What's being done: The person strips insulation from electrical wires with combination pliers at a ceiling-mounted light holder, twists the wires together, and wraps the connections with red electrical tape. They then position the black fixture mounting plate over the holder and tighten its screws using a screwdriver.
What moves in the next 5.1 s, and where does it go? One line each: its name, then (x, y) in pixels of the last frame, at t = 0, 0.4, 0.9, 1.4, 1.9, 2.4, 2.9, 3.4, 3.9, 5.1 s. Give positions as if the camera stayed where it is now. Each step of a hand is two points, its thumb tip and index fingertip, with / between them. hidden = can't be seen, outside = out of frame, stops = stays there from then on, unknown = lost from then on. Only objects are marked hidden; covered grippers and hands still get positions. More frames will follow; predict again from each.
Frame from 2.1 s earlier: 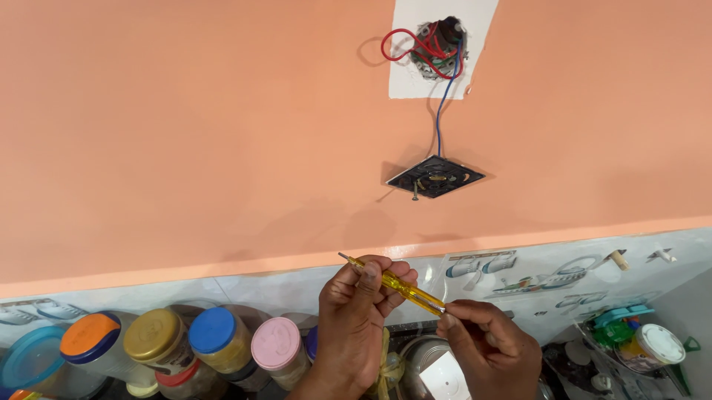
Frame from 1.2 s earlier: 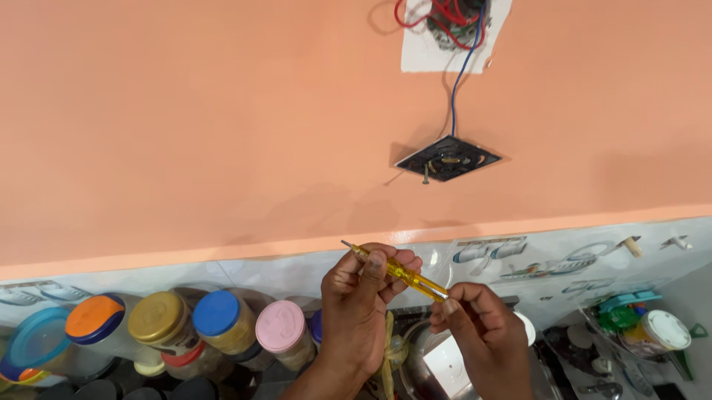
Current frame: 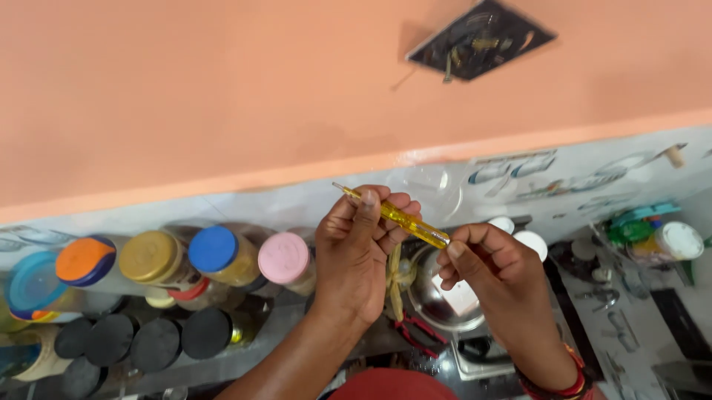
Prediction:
yellow tester screwdriver: (398, 217) (336, 269) (376, 310) (372, 324) (369, 332) hidden hidden hidden hidden hidden
red electrical tape roll: hidden hidden outside outside outside outside outside (516, 355) (492, 303) (536, 171)
left hand: (366, 196)/(386, 197) (312, 238)/(329, 243) (361, 278)/(373, 287) (374, 303)/(379, 306) (373, 311)/(376, 316) (383, 320)/(376, 318) (388, 327)/(362, 320) (407, 323)/(399, 300) (480, 318)/(472, 307) (497, 170)/(474, 158)
right hand: (458, 247)/(451, 246) (533, 300)/(520, 300) outside outside outside outside outside (494, 373)/(513, 354) (475, 325)/(496, 294) (488, 215)/(525, 162)

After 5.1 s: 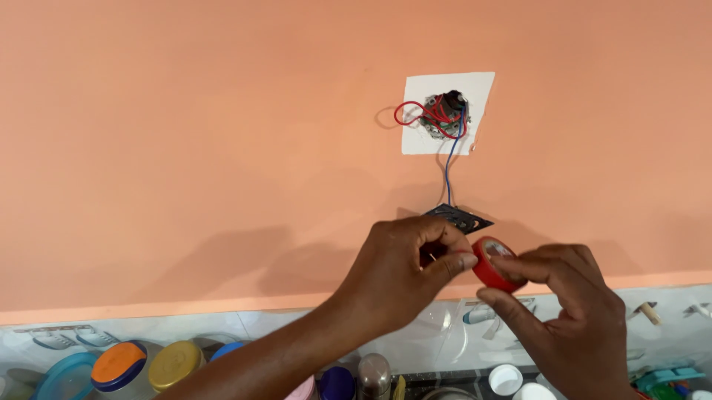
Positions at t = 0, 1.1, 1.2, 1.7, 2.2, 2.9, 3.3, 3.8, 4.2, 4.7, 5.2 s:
red electrical tape roll: (497, 264) (461, 135) (461, 132) (466, 122) (482, 111) (483, 113) (486, 114) (482, 124) (514, 167) (503, 180) (510, 145)
looped red electrical wire: (429, 114) (484, 77) (485, 77) (483, 84) (490, 77) (494, 83) (493, 83) (467, 92) (516, 113) (523, 97) (486, 76)
left hand: (476, 263)/(465, 257) (456, 71)/(451, 64) (451, 73)/(448, 66) (453, 70)/(457, 63) (460, 71)/(461, 70) (486, 67)/(475, 69) (478, 77)/(483, 67) (477, 64)/(488, 62) (513, 130)/(491, 124) (503, 128)/(484, 126) (468, 86)/(467, 65)
right hand: (483, 295)/(500, 262) (473, 119)/(457, 139) (475, 114)/(457, 136) (488, 100)/(469, 121) (505, 103)/(480, 114) (507, 110)/(480, 109) (505, 112)/(486, 111) (498, 121)/(475, 124) (524, 170)/(499, 165) (522, 160)/(505, 149) (520, 110)/(510, 126)

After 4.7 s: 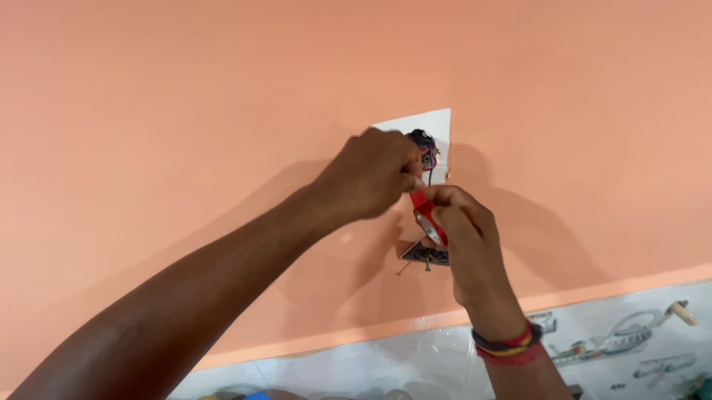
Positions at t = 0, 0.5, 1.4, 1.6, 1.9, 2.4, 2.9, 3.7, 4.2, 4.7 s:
red electrical tape roll: (431, 224) (434, 196) (415, 178) (410, 175) (405, 178) (409, 180) (407, 174) (416, 183) stops
looped red electrical wire: (425, 162) (403, 149) (413, 137) (415, 133) (407, 138) (406, 145) (411, 140) hidden hidden hidden
left hand: (419, 185)/(405, 186) (392, 158)/(388, 144) (405, 129)/(397, 129) (405, 129)/(400, 126) (397, 145)/(391, 147) (388, 163)/(386, 165) (395, 128)/(405, 117) (396, 174)/(402, 155) (415, 135)/(419, 127) (424, 127)/(424, 127)
right hand: (441, 207)/(427, 200) (434, 169)/(430, 182) (420, 140)/(417, 148) (424, 141)/(418, 146) (424, 142)/(416, 143) (423, 152)/(416, 143) (421, 147)/(416, 140) (431, 158)/(418, 142) (427, 156)/(424, 150) (430, 157)/(425, 152)

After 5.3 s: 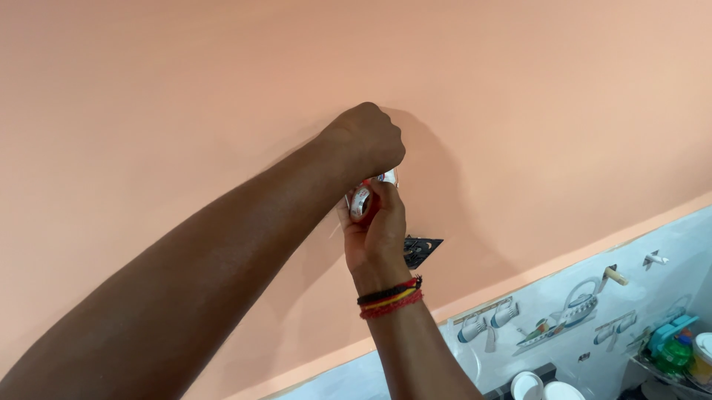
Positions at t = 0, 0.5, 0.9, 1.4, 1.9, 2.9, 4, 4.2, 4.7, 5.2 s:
red electrical tape roll: (363, 202) (374, 194) (374, 197) (346, 202) (356, 201) (376, 224) (363, 237) (376, 321) (368, 210) (357, 176)
looped red electrical wire: hidden hidden hidden (320, 185) (314, 190) (311, 188) (296, 183) (296, 183) (296, 183) (305, 188)
left hand: (362, 161)/(361, 161) (360, 159)/(359, 160) (343, 195)/(339, 190) (317, 205)/(318, 195) (311, 208)/(311, 204) (310, 205)/(312, 196) (350, 205)/(356, 226) (341, 198)/(344, 230) (342, 206)/(349, 235) (293, 209)/(294, 197)
right hand: (376, 182)/(370, 176) (371, 191)/(374, 188) (366, 189)/(364, 181) (349, 197)/(348, 185) (353, 192)/(357, 197) (392, 214)/(387, 236) (361, 225)/(362, 236) (374, 245)/(362, 257) (354, 209)/(336, 193) (336, 176)/(325, 170)

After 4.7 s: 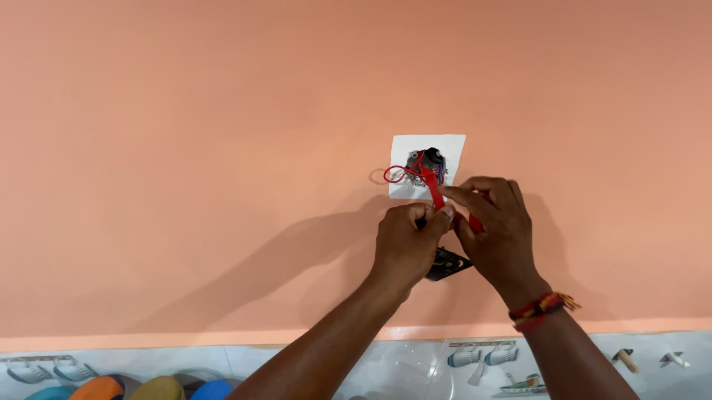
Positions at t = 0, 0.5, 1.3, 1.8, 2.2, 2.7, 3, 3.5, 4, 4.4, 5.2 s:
red electrical tape roll: (474, 221) (479, 184) (515, 178) (460, 202) (457, 193) (454, 182) (472, 185) (432, 218) (428, 222) (450, 230) (471, 210)
looped red electrical wire: (414, 172) (415, 175) (419, 172) (419, 169) (419, 168) (426, 163) (429, 178) (435, 169) (435, 172) (430, 173) (425, 172)
left hand: (451, 208)/(443, 238) (394, 190)/(401, 179) (400, 191)/(407, 180) (404, 188)/(410, 182) (404, 186)/(412, 172) (413, 180)/(419, 168) (415, 177)/(423, 162) (419, 162)/(419, 156) (414, 168)/(419, 156) (411, 169)/(418, 161) (402, 183)/(404, 182)
right hand: (456, 214)/(449, 192) (453, 175)/(447, 165) (491, 155)/(492, 159) (451, 194)/(435, 172) (450, 189)/(434, 167) (446, 200)/(433, 184) (453, 191)/(449, 164) (433, 183)/(425, 180) (425, 184)/(422, 188) (442, 186)/(441, 203) (450, 164)/(445, 175)

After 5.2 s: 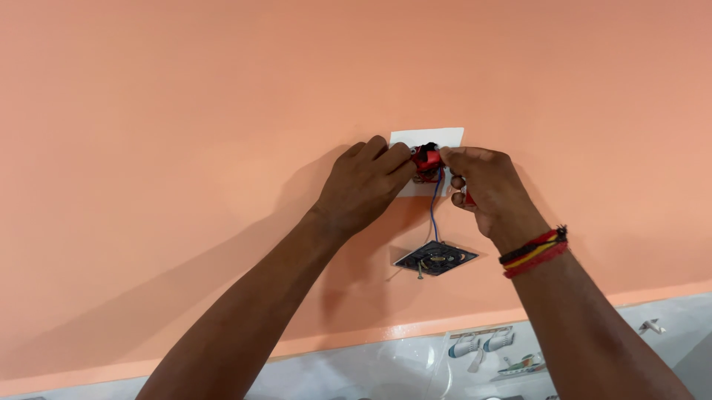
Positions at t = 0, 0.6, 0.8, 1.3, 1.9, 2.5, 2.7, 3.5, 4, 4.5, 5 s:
red electrical tape roll: (468, 197) (451, 173) (449, 181) (442, 188) (436, 186) (431, 181) (473, 177) (454, 186) (457, 187) (465, 148) (463, 168)
left hand: (399, 175)/(401, 173) (406, 166)/(403, 163) (407, 165)/(404, 160) (405, 160)/(403, 150) (402, 152)/(399, 148) (399, 152)/(398, 148) (394, 154)/(394, 152) (403, 159)/(404, 154) (409, 159)/(409, 153) (405, 173)/(404, 170) (408, 175)/(405, 171)
right hand: (444, 153)/(440, 165) (440, 181)/(431, 159) (437, 189)/(433, 159) (413, 177)/(429, 178) (413, 172)/(427, 179) (412, 166)/(424, 173) (450, 163)/(458, 169) (445, 176)/(449, 175) (447, 171)/(449, 171) (450, 159)/(441, 158) (439, 162)/(444, 157)

